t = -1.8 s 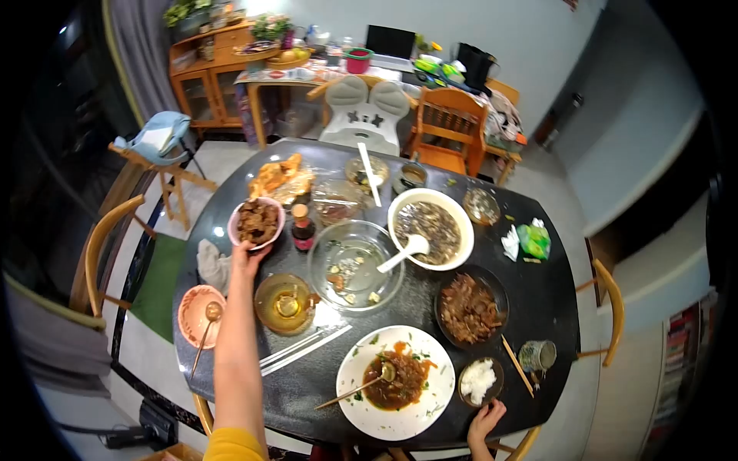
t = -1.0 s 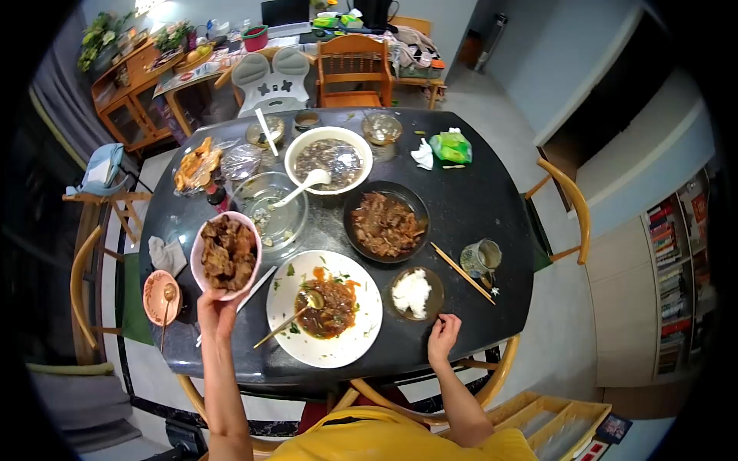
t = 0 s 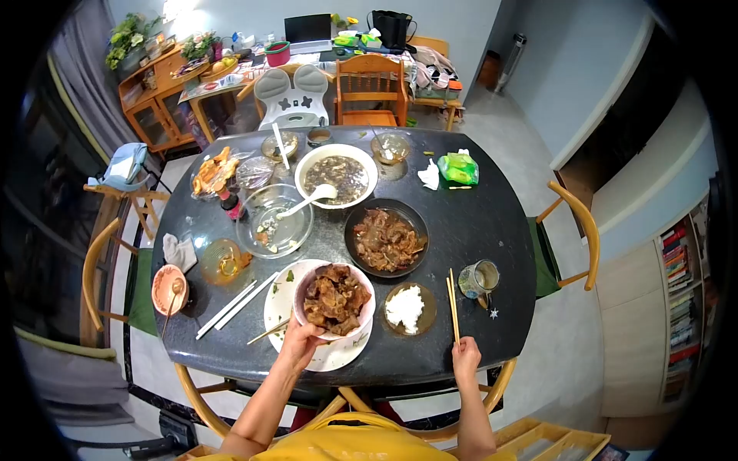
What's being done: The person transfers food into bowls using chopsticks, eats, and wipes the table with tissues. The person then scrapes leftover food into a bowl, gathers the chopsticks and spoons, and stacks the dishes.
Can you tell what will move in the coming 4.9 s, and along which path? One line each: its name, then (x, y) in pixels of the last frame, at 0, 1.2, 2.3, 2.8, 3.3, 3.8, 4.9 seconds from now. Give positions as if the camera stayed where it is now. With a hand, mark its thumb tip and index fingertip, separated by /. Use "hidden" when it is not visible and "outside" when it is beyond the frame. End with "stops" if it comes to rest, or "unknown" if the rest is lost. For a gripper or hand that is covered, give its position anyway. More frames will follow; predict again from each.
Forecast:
pink bowl: (334, 301) (330, 302) (320, 303) (320, 281) (318, 266) (318, 277) (315, 281)
pair of wooden chopsticks: (453, 308) (457, 256) (416, 233) (408, 261) (415, 248) (423, 244) (386, 251)
left hand: (319, 332)/(314, 301) (316, 334)/(313, 304) (305, 333)/(300, 305) (307, 310)/(304, 284) (306, 295)/(302, 270) (306, 306)/(303, 282) (303, 311)/(299, 286)
right hand: (457, 344)/(463, 343) (467, 255)/(465, 253) (419, 240)/(419, 235) (410, 269)/(409, 264) (421, 260)/(418, 254) (429, 255)/(426, 249) (393, 260)/(389, 256)

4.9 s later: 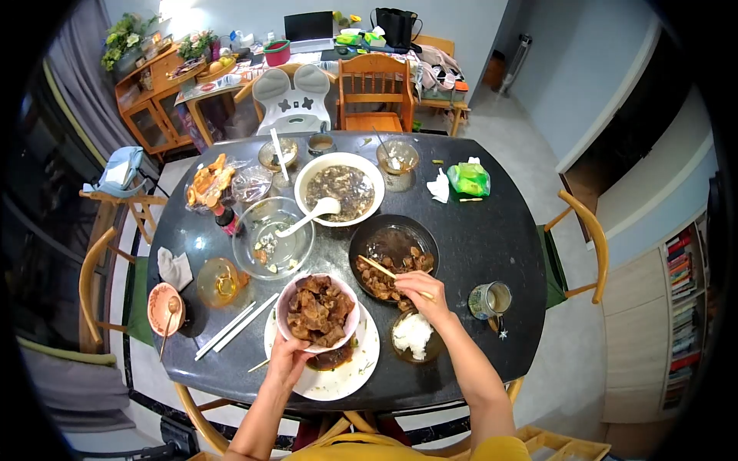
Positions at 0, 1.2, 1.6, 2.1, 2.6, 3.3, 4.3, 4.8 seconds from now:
pink bowl: (317, 311) (321, 315) (328, 300) (363, 248) (377, 235) (405, 228) (371, 212) (340, 224)
pair of wooden chopsticks: (394, 277) (449, 298) (460, 282) (420, 270) (439, 264) (451, 276) (463, 256) (437, 248)
left hand: (305, 345)/(301, 315) (308, 346)/(304, 317) (314, 332)/(310, 302) (352, 270)/(338, 230) (367, 248)/(360, 211) (383, 245)/(405, 213) (353, 229)/(361, 187) (321, 248)/(315, 205)
right hand: (402, 288)/(398, 284) (479, 276)/(469, 284) (484, 267)/(476, 270) (441, 270)/(430, 267) (470, 265)/(458, 259) (490, 275)/(476, 271) (480, 245)/(473, 245) (443, 247)/(440, 243)

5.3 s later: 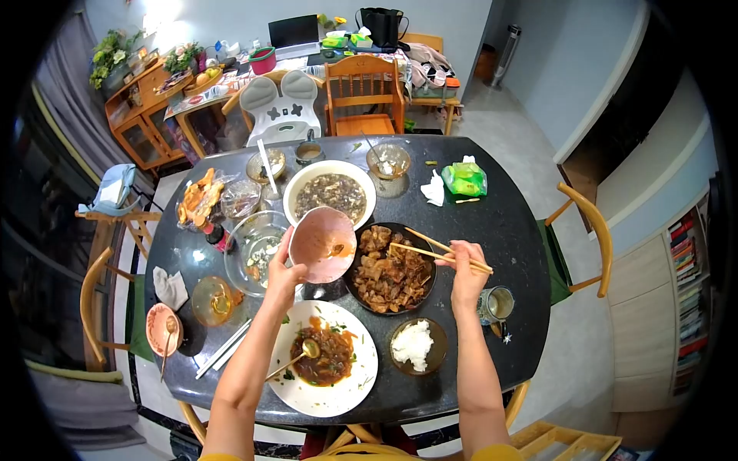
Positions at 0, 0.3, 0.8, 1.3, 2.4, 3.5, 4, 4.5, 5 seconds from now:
pink bowl: (322, 244) (328, 246) (327, 248) (324, 251) (330, 255) stops
pair of wooden chopsticks: (444, 252) (440, 246) (457, 249) (452, 247) (458, 243) (450, 237) (452, 229) (453, 233) (448, 234)
left hand: (304, 271)/(293, 227) (310, 273)/(298, 229) (310, 275)/(297, 230) (308, 280)/(295, 236) (315, 285)/(304, 241) stops
right hand: (457, 245)/(450, 245) (470, 235)/(461, 236) (481, 235)/(473, 236) (471, 235)/(464, 234) (486, 234)/(479, 232) (483, 220)/(473, 221) (476, 211)/(466, 212) (479, 221)/(471, 221) (466, 220)/(459, 219)

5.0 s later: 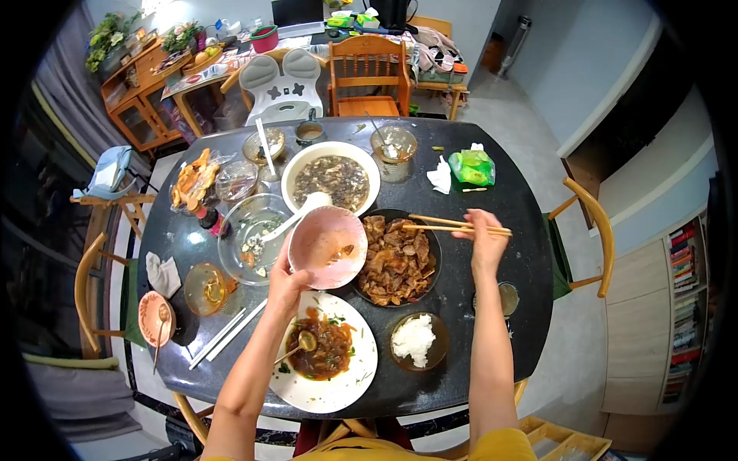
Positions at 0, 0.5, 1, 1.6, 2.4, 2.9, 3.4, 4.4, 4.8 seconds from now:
pink bowl: (327, 247) (322, 249) (325, 250) (331, 251) (375, 250) (401, 261) (384, 262) (243, 308) (201, 337)
pair of wooden chopsticks: (458, 226) (445, 249) (452, 254) (410, 295) (435, 295) (455, 312) (462, 319) (435, 320) (427, 304)
left hand: (310, 278)/(298, 232) (306, 283)/(294, 234) (308, 281)/(295, 235) (315, 285)/(303, 238) (355, 285)/(365, 234) (375, 294)/(400, 252) (362, 293)/(363, 244) (243, 342)/(246, 319) (202, 365)/(205, 349)
right hand: (477, 212)/(470, 211) (461, 237)/(454, 236) (472, 242)/(463, 241) (393, 322)/(395, 312) (447, 298)/(445, 292) (471, 309)/(465, 305) (490, 321)/(479, 319) (457, 313)/(451, 312) (452, 293)/(445, 294)

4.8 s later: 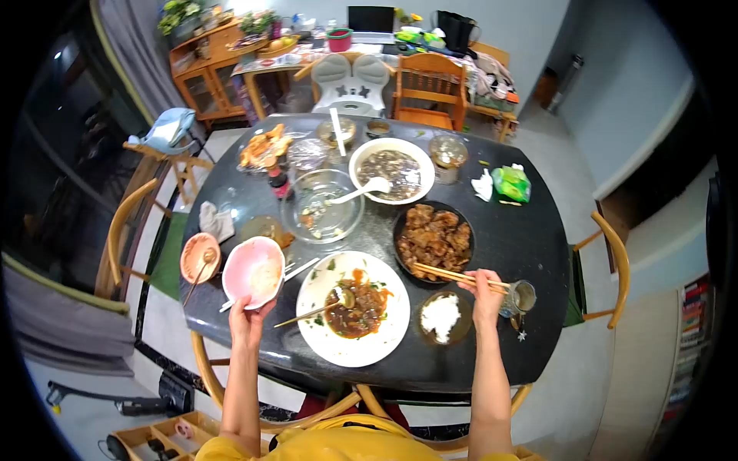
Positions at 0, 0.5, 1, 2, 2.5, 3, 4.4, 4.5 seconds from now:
pink bowl: (254, 272) (244, 309) (253, 304) (255, 304) (255, 304) (268, 300) (224, 303) (226, 302)
pair of wooden chopsticks: (460, 278) (502, 312) (492, 318) (476, 322) stops
peach bowl with patterned rim: (201, 258) (201, 258) (201, 258) (201, 258) (198, 274) (226, 304) (216, 287) (216, 287)
left hand: (246, 297)/(251, 286) (242, 329)/(239, 315) (242, 320)/(250, 316) (201, 292)/(199, 294) (191, 292)/(189, 282) (211, 319)/(208, 301) (198, 301)/(191, 287) (203, 302)/(203, 297)
right hand: (482, 271)/(476, 272) (529, 325)/(518, 322) (490, 335)/(490, 331) (278, 294)/(274, 291) (289, 273)/(293, 273) (275, 279)/(276, 281) (242, 277)/(243, 275) (258, 268)/(260, 267)

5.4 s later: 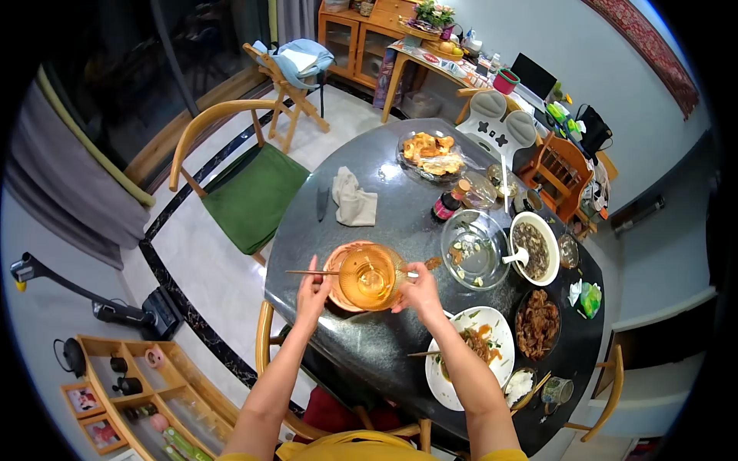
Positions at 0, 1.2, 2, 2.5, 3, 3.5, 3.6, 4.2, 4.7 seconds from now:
large white plate with sauce: (469, 357) (469, 357) (469, 357) (475, 360) (480, 365) (483, 366) (485, 368) (487, 373) (505, 385)
left hand: (328, 278)/(316, 259) (328, 309)/(321, 294) (393, 333)/(405, 333) (432, 389)/(436, 383) (445, 398)/(449, 390) (448, 386)/(450, 374) (449, 387)/(451, 374) (443, 389)/(448, 375) (519, 418)/(516, 410)
right hand: (400, 283)/(404, 269) (414, 308)/(406, 303) (512, 418)/(504, 416) (500, 430)/(496, 426) (510, 440)/(510, 435) (521, 418)/(519, 414) (522, 415)/(520, 411) (519, 413)/(521, 409) (527, 428)/(527, 423)

